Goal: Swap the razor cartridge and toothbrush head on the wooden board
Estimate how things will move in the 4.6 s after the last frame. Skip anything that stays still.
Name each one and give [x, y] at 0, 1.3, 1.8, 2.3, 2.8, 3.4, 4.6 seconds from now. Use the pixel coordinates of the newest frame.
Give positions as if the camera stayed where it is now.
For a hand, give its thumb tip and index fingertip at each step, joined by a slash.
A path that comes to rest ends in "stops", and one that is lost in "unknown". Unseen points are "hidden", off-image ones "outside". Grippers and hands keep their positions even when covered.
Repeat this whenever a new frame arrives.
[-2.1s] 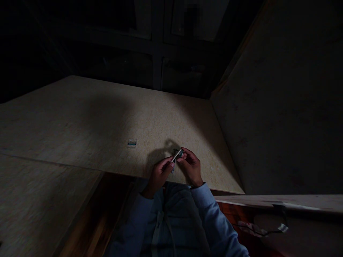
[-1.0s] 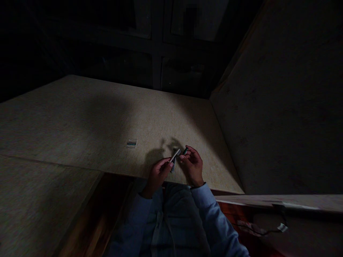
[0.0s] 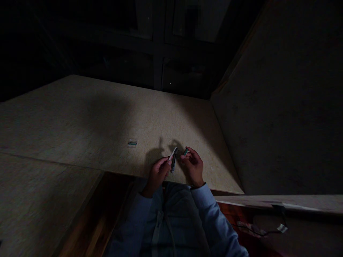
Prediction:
dark razor cartridge: [186, 152] [216, 175] [223, 173] [226, 172] [228, 171] [229, 170] [227, 167]
right hand: [182, 157]/[186, 149] [213, 178]/[215, 169] [220, 175]/[221, 169] [229, 175]/[225, 171] [230, 176]/[228, 176] [230, 175]/[229, 174] [228, 172]/[230, 171]

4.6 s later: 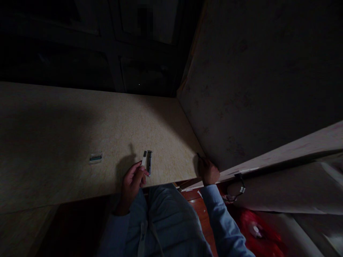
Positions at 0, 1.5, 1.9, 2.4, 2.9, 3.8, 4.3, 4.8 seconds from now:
white toothbrush with dark bristles: [144, 163] [140, 155] [138, 160] [136, 165] stops
left hand: [144, 166]/[143, 163] [139, 156]/[136, 152] [137, 159]/[140, 157] [116, 161]/[113, 155] [101, 162]/[85, 153] [107, 162]/[95, 153] stops
right hand: [201, 160]/[202, 158] [202, 170]/[202, 169] stops

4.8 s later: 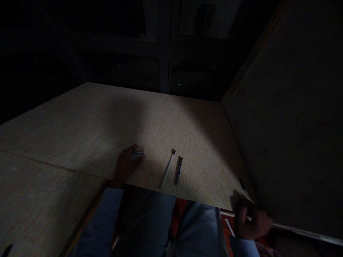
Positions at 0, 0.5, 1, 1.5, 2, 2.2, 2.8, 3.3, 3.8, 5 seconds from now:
white toothbrush with dark bristles: [167, 168] [167, 168] [167, 168] [167, 168] [167, 168] [167, 165] [164, 165] [207, 174] [239, 181] [233, 183]
razor cartridge with green strip: [138, 153] [138, 152] [139, 155] [142, 159] [142, 159] [142, 159] [142, 159] [142, 158] [143, 158] [169, 176]
clear plastic cartridge case: [137, 153] [137, 152] [138, 154] [142, 159] [142, 160] [142, 160] [141, 160] [140, 160] [141, 160] [168, 180]
left hand: [142, 155]/[137, 146] [142, 155]/[137, 146] [143, 158]/[138, 148] [148, 162]/[142, 150] [147, 162]/[142, 151] [147, 162]/[142, 151] [147, 162]/[142, 152] [147, 162]/[141, 152] [147, 161]/[142, 152] [172, 180]/[173, 165]
right hand: [243, 203]/[242, 202] [243, 204]/[242, 202] [241, 206]/[239, 202] [221, 202]/[218, 196] [167, 167]/[172, 170] [169, 166]/[173, 169] [166, 173]/[168, 174] [207, 181]/[207, 184] [232, 186]/[233, 187] [173, 177]/[168, 172]

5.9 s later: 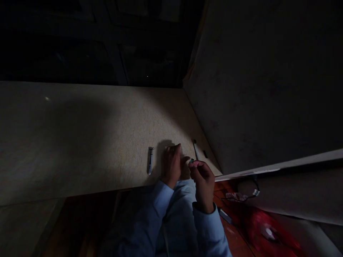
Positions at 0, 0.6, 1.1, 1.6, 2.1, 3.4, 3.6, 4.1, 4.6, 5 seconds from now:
silver and black razor handle: [150, 161] [150, 161] [150, 161] [150, 161] [150, 161] [150, 161] [150, 161] [150, 161] [151, 160] [140, 167]
razor cartridge with green strip: [192, 162] [190, 153] [154, 160] [150, 167] [147, 165] [145, 166] [151, 163] [166, 163] [169, 166] [169, 167]
left hand: [182, 156]/[181, 145] [177, 158]/[174, 148] [154, 161]/[154, 155] [147, 166]/[148, 163] [141, 166]/[143, 163] [141, 173]/[148, 167] [150, 172]/[156, 168] [154, 169]/[157, 164] [152, 161]/[152, 158] [144, 169]/[144, 164]
right hand: [191, 165]/[192, 167] [190, 157]/[190, 156] [157, 164]/[156, 160] [154, 168]/[154, 164] [152, 172]/[152, 165] [141, 174]/[146, 162] [150, 169]/[153, 161] [171, 164]/[166, 159] [176, 164]/[167, 160] [175, 169]/[166, 162]

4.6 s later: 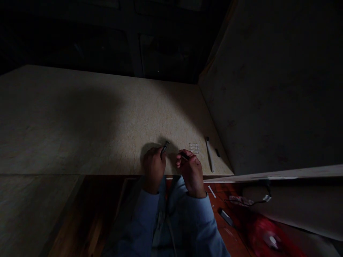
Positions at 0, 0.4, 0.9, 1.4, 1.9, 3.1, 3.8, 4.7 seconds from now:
silver and black razor handle: [163, 151] [156, 155] [160, 168] [165, 166] [170, 172] [172, 174] [172, 174] [172, 170]
razor cartridge with green strip: [184, 157] [184, 158] [186, 163] [185, 165] [185, 167] [182, 169] [181, 169] [181, 166]
left hand: [164, 152]/[164, 149] [160, 157]/[160, 153] [160, 159]/[162, 175] [168, 162]/[167, 177] [172, 170]/[169, 181] [174, 172]/[171, 183] [172, 172]/[168, 186] [173, 168]/[168, 182]
right hand: [193, 156]/[182, 152] [193, 160]/[181, 154] [195, 169]/[182, 157] [192, 173]/[182, 158] [192, 176]/[182, 158] [184, 181]/[180, 161] [175, 177]/[180, 162] [179, 174]/[178, 159]

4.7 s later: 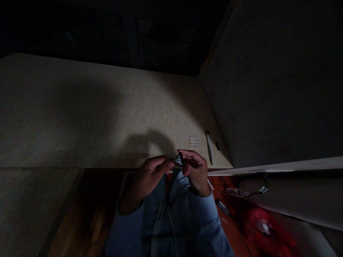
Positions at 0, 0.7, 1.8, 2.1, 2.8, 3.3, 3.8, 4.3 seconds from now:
silver and black razor handle: [173, 163] [175, 162] [197, 149] [186, 145] [194, 145] stops
razor cartridge with green strip: [181, 159] [185, 159] [196, 133] [186, 132] [194, 135] stops
left hand: [173, 161]/[168, 175] [176, 159]/[171, 173] [197, 142]/[194, 142] [187, 140]/[186, 141] [196, 142]/[194, 141] [198, 141]/[196, 138] [194, 138]/[191, 136] [152, 142]/[155, 140]
right hand: [179, 166]/[178, 152] [183, 168]/[183, 153] [218, 154]/[213, 153] [221, 155]/[215, 154] [214, 154]/[209, 153] [212, 154]/[207, 153] [204, 154]/[200, 153] [163, 153]/[159, 154]

